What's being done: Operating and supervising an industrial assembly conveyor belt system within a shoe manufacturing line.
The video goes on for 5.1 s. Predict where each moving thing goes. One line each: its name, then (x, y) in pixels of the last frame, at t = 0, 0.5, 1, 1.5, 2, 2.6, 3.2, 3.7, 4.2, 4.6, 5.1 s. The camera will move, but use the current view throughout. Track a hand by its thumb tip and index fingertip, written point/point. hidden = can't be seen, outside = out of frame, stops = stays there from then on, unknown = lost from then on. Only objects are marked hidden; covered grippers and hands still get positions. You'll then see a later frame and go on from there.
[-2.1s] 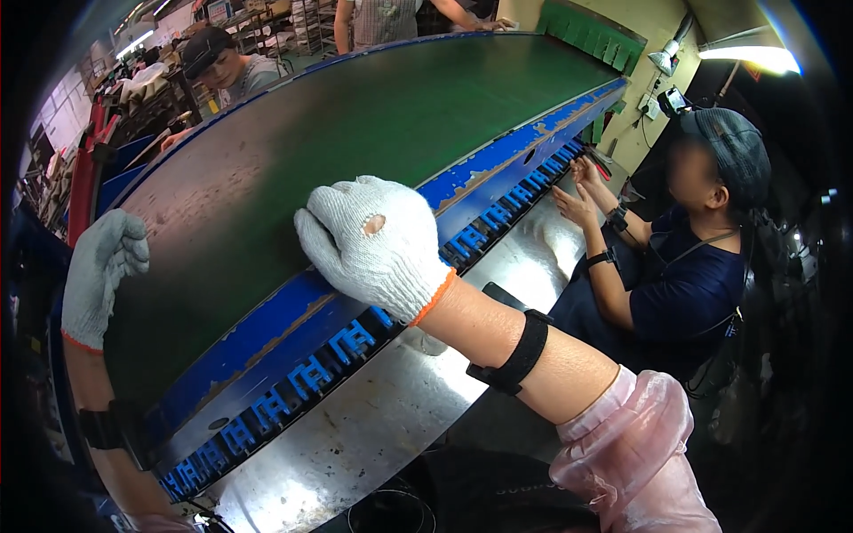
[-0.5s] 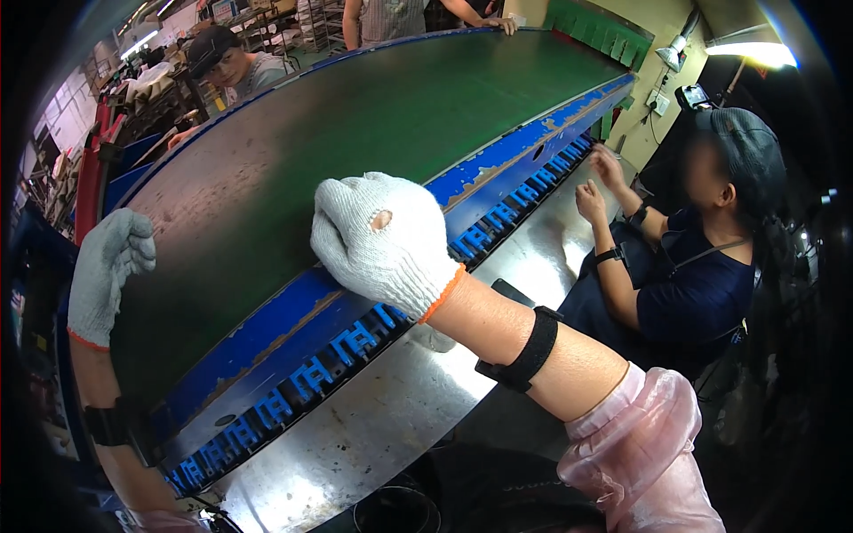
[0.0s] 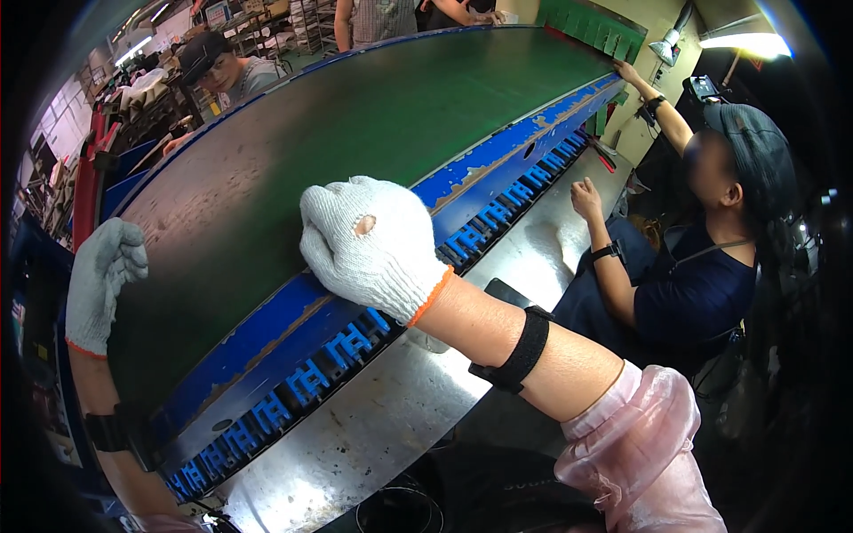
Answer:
left hand: (113, 220)/(131, 240) (101, 211)/(121, 225) (84, 196)/(106, 205) (75, 211)/(94, 213) (82, 212)/(100, 216) (80, 205)/(105, 212) (115, 226)/(132, 238) (105, 360)/(111, 353) (120, 403)/(123, 404) (119, 391)/(129, 398) (117, 388)/(129, 398)
right hand: (312, 227)/(329, 226) (317, 224)/(331, 223) (319, 215)/(333, 216) (310, 222)/(323, 220) (312, 225)/(328, 225) (320, 219)/(336, 221) (311, 225)/(324, 225) (320, 222)/(330, 222) (313, 215)/(320, 209) (341, 190)/(348, 192) (345, 180)/(353, 182)

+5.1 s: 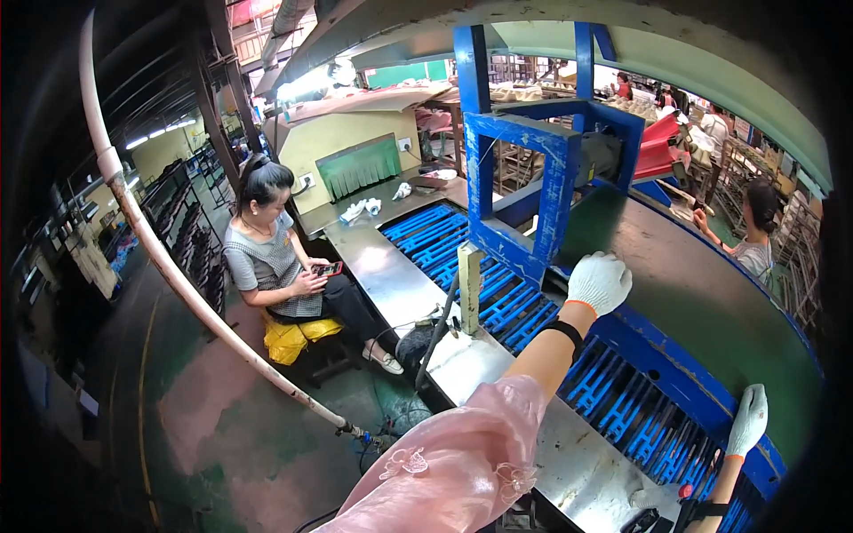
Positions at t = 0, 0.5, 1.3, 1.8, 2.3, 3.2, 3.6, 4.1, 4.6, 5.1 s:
left hand: (625, 271)/(614, 278) (623, 271)/(612, 277) (614, 266)/(602, 272) (611, 265)/(599, 270) (609, 259)/(595, 263) (611, 259)/(594, 265) (611, 259)/(594, 265) (585, 249)/(586, 243) (560, 217)/(558, 210) (557, 216)/(557, 210)
right hand: (753, 390)/(751, 394) (751, 391)/(751, 394) (742, 390)/(743, 394) (738, 385)/(740, 390) (743, 379)/(742, 386) (746, 376)/(746, 384) (745, 376)/(745, 383) (747, 376)/(742, 384) (736, 372)/(735, 369) (738, 369)/(735, 367)

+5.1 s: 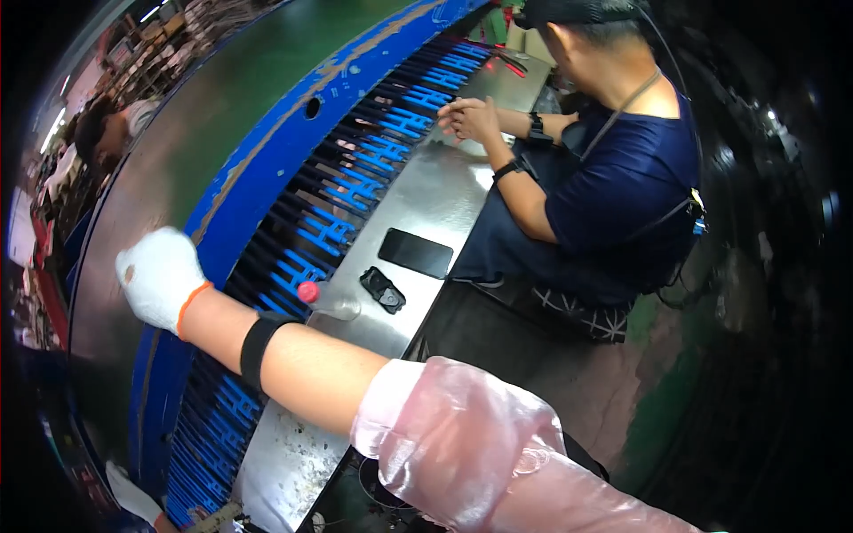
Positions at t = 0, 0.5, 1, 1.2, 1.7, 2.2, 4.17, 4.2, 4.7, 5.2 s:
left hand: (112, 464)/(108, 455) (111, 459)/(127, 471) (111, 459)/(127, 469) (113, 455)/(128, 465) (112, 457)/(128, 467) (111, 456)/(128, 467) (116, 455)/(114, 446) (114, 458)/(111, 449) (113, 454)/(120, 456) (112, 458)/(117, 459)
right hand: (146, 277)/(146, 278) (143, 260)/(158, 260) (145, 258)/(160, 262) (143, 259)/(161, 253) (152, 259)/(162, 256) (152, 260)/(162, 256) (120, 249)/(101, 211) (120, 252)/(102, 215) (166, 258)/(144, 230) (215, 215)/(205, 163)

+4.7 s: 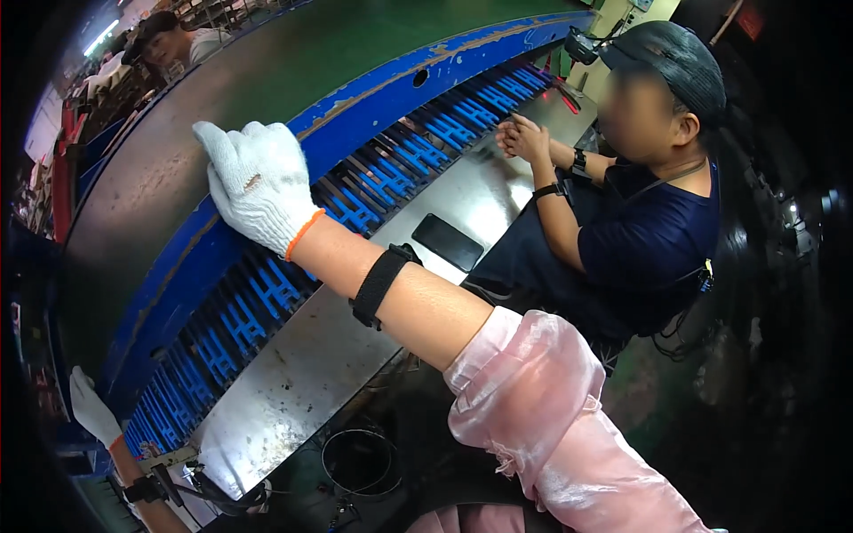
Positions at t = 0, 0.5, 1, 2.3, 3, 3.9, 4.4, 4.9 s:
right hand: (220, 161)/(209, 124) (320, 122)/(351, 67) (242, 135)/(254, 139) (246, 128)/(259, 126) (243, 122)/(258, 122) (242, 118)/(256, 122) (240, 118)/(252, 123) (235, 119)/(248, 126)

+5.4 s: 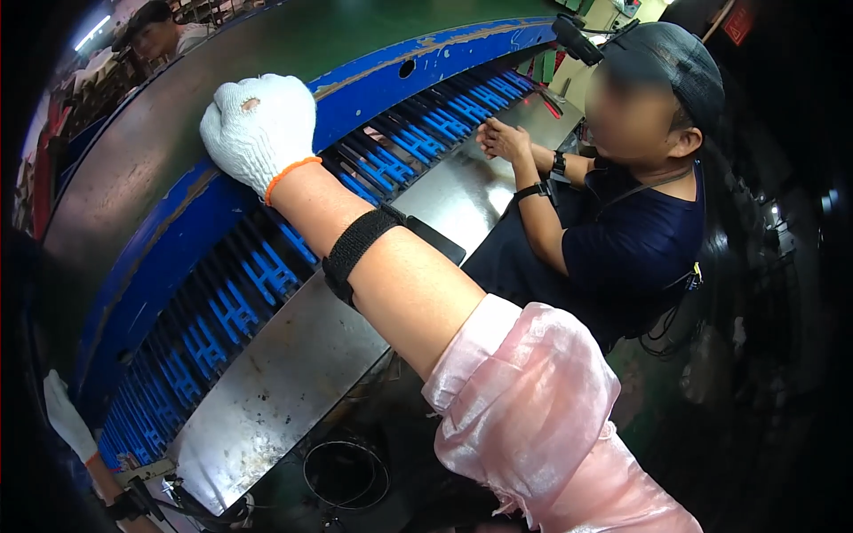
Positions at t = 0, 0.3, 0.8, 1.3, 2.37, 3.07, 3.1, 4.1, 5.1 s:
right hand: (216, 106)/(230, 116) (199, 117)/(211, 124) (203, 128)/(219, 123) (191, 124)/(214, 130) (203, 116)/(226, 121) (202, 114)/(224, 124) (202, 114)/(224, 124) (202, 118)/(225, 122) (197, 117)/(221, 116)

